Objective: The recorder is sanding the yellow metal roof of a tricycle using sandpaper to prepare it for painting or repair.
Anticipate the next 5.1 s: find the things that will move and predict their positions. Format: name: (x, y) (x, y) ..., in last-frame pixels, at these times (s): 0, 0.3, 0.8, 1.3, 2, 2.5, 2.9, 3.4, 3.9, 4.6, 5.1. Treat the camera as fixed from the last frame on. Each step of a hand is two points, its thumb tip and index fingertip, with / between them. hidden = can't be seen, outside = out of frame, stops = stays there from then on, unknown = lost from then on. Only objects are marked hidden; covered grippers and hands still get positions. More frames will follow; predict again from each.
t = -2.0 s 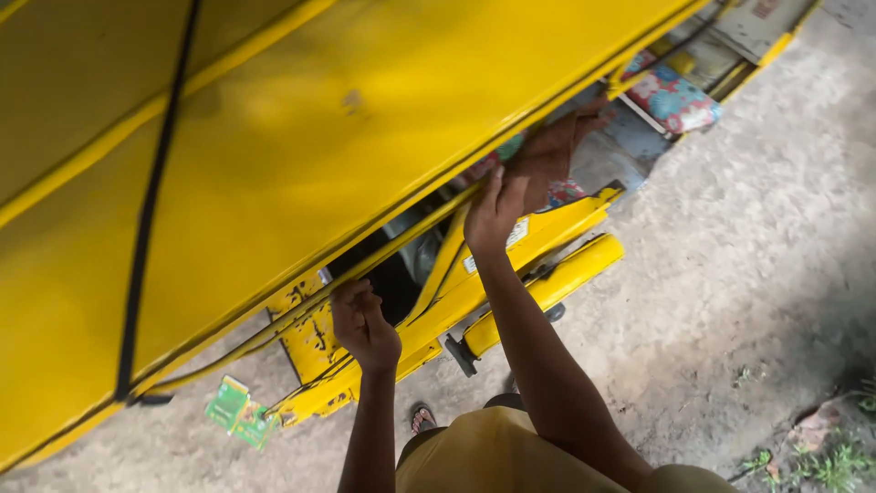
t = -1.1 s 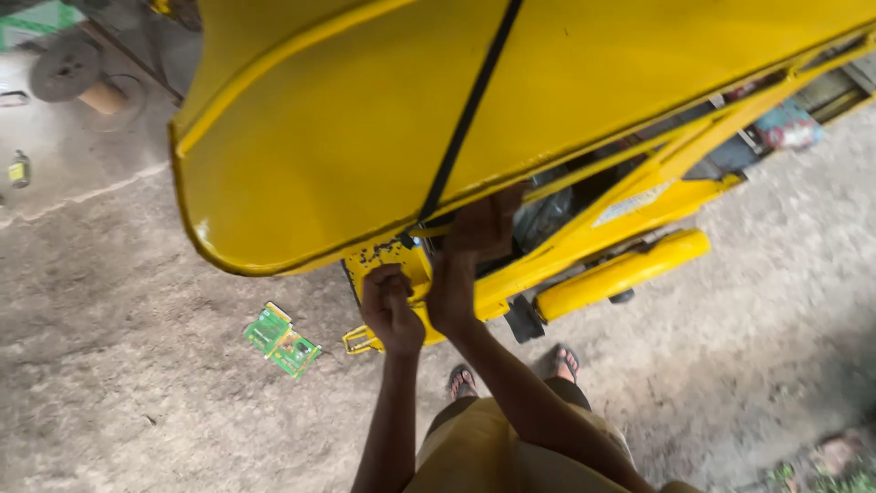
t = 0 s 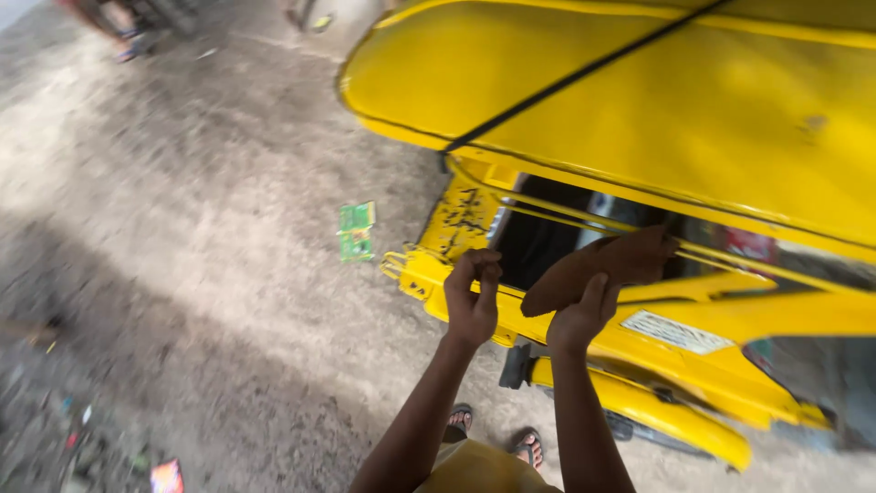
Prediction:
brown sandpaper sheet: (602, 267) (715, 313) outside (635, 256) (671, 128) (711, 110) (804, 60) outside outside outside outside
left hand: (491, 267)/(496, 259) (528, 253)/(540, 242) (582, 204)/(595, 199) (585, 235)/(602, 224) (623, 139)/(619, 96) (695, 118)/(728, 86) (797, 68)/(829, 27) outside outside outside outside
right hand: (604, 277)/(616, 257) (720, 325)/(743, 308) (866, 229)/outside (677, 280)/(682, 258) (712, 99)/(732, 56) (714, 108)/(766, 63) (826, 50)/(861, 15) outside outside outside outside

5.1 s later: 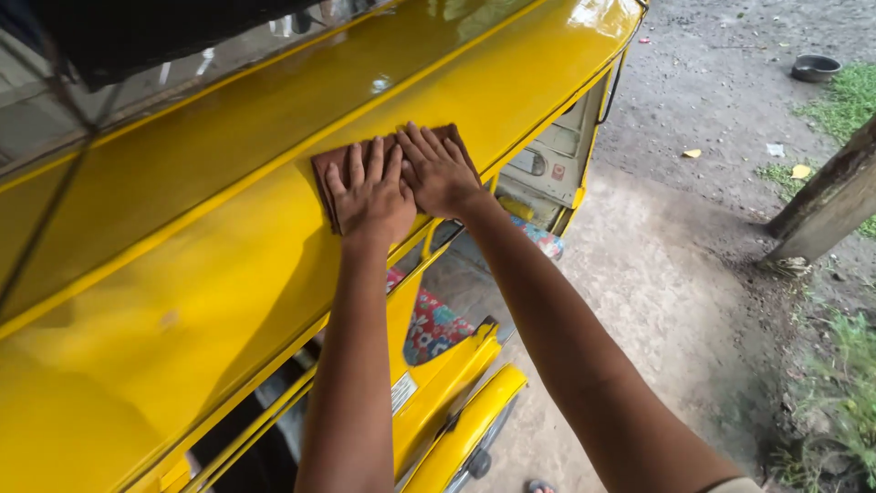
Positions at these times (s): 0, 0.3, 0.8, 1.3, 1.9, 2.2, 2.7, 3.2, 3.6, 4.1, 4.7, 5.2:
brown sandpaper sheet: (396, 175) (428, 110) (437, 99) (439, 112) (470, 45) (492, 23) (504, 36) (530, 60) (532, 33) outside (563, 11) (581, 35)
left hand: (404, 186)/(395, 145) (435, 112)/(425, 82) (440, 102)/(431, 78) (445, 115)/(438, 87) (473, 47)/(467, 26) (493, 21)/(486, 4) (506, 38)/(498, 18) (536, 63)/(529, 38) (536, 38)/(528, 15) outside (570, 15)/outside (589, 37)/(577, 16)
right hand: (403, 172)/(404, 133) (432, 110)/(432, 70) (439, 94)/(437, 68) (445, 104)/(444, 77) (474, 38)/(474, 16) (492, 16)/outside (507, 28)/(503, 9) (535, 53)/(532, 29) (536, 27)/(532, 5) outside (566, 5)/outside (584, 27)/(576, 5)

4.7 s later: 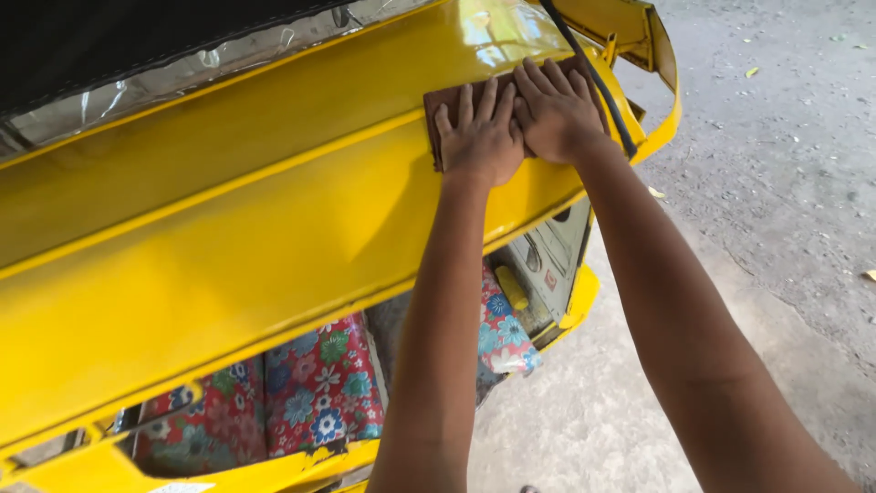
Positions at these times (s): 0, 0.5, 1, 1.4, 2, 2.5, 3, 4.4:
brown sandpaper sheet: (513, 114) (512, 171) (512, 52) (493, 37) (377, 140) (233, 240) (163, 170) (21, 297)
left hand: (515, 127)/(510, 83) (516, 184)/(513, 138) (516, 50)/(507, 20) (497, 38)/(481, 12) (380, 150)/(359, 118) (229, 256)/(213, 219) (146, 166)/(148, 153) (5, 295)/(2, 262)
right hand: (517, 106)/(522, 65) (518, 162)/(527, 114) (516, 53)/(512, 17) (492, 34)/(484, 9) (372, 130)/(363, 94) (225, 238)/(216, 195) (145, 163)/(149, 135) outside/(3, 246)

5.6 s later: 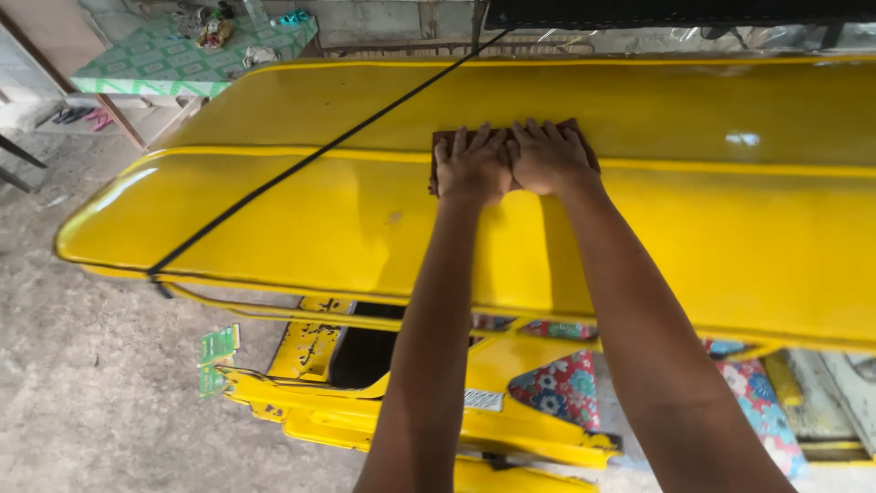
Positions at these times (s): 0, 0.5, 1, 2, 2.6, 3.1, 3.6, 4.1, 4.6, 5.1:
brown sandpaper sheet: (512, 159) (412, 223) (432, 193) (654, 196) (648, 256) outside outside outside outside outside
left hand: (503, 154)/(500, 128) (401, 220)/(403, 187) (423, 189)/(422, 159) (649, 197)/(665, 163) (650, 258)/(681, 225) outside outside outside outside outside
right hand: (510, 148)/(518, 121) (404, 214)/(419, 175) (427, 184)/(439, 149) (659, 188)/(684, 156) (660, 251)/(707, 221) outside outside outside outside outside

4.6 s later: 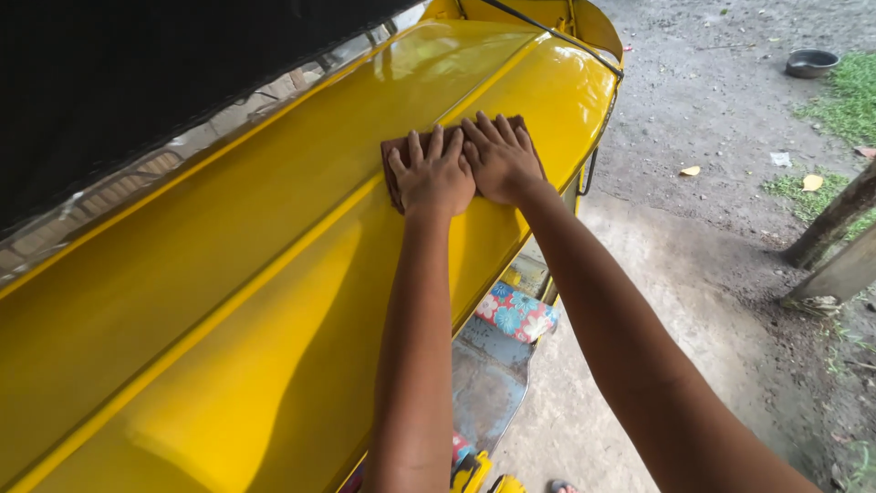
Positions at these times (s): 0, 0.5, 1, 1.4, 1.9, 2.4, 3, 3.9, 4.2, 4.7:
brown sandpaper sheet: (461, 163) (491, 86) (502, 131) (523, 152) (508, 55) (464, 64) (468, 153) (415, 116) (370, 119) (333, 189)
left hand: (461, 159)/(457, 130) (491, 79)/(481, 61) (504, 128)/(490, 103) (529, 148)/(516, 118) (512, 51)/(495, 31) (472, 63)/(445, 46) (474, 154)/(442, 134) (416, 112)/(390, 100) (369, 118)/(343, 109) (325, 189)/(297, 180)
right hand: (464, 149)/(466, 118) (491, 77)/(487, 55) (503, 122)/(495, 94) (526, 142)/(522, 107) (509, 49)/(500, 24) (462, 58)/(446, 44) (470, 144)/(444, 117) (416, 109)/(392, 93) (367, 113)/(344, 100) (329, 186)/(304, 174)

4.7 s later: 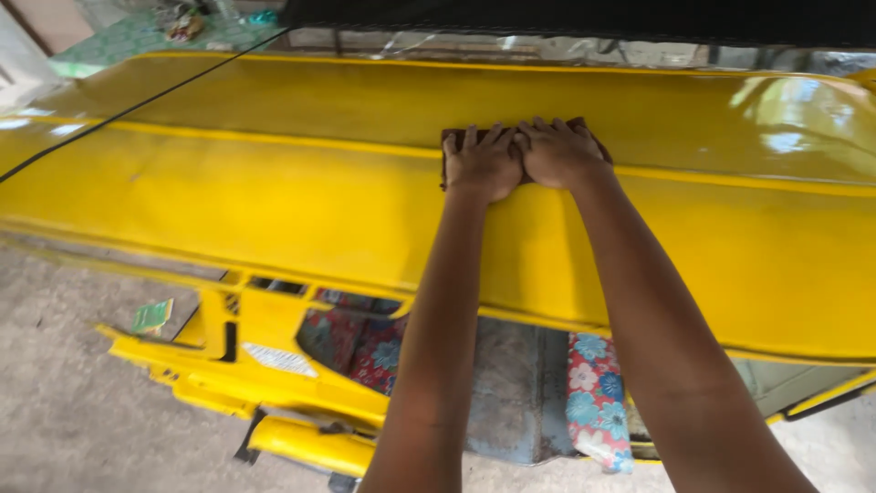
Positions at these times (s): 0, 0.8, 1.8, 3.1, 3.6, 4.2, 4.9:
brown sandpaper sheet: (524, 155) (295, 180) (186, 119) (542, 227) (662, 207) (519, 254) (558, 218)
left hand: (513, 149)/(511, 126) (279, 180)/(277, 148) (167, 114)/(172, 98) (542, 224)/(569, 195) (659, 202)/(684, 178) (518, 252)/(540, 221) (554, 216)/(577, 185)
right hand: (519, 149)/(521, 126) (285, 167)/(294, 135) (176, 108)/(190, 94) (544, 217)/(584, 194) (672, 197)/(707, 175) (522, 246)/(561, 219) (559, 208)/(597, 180)

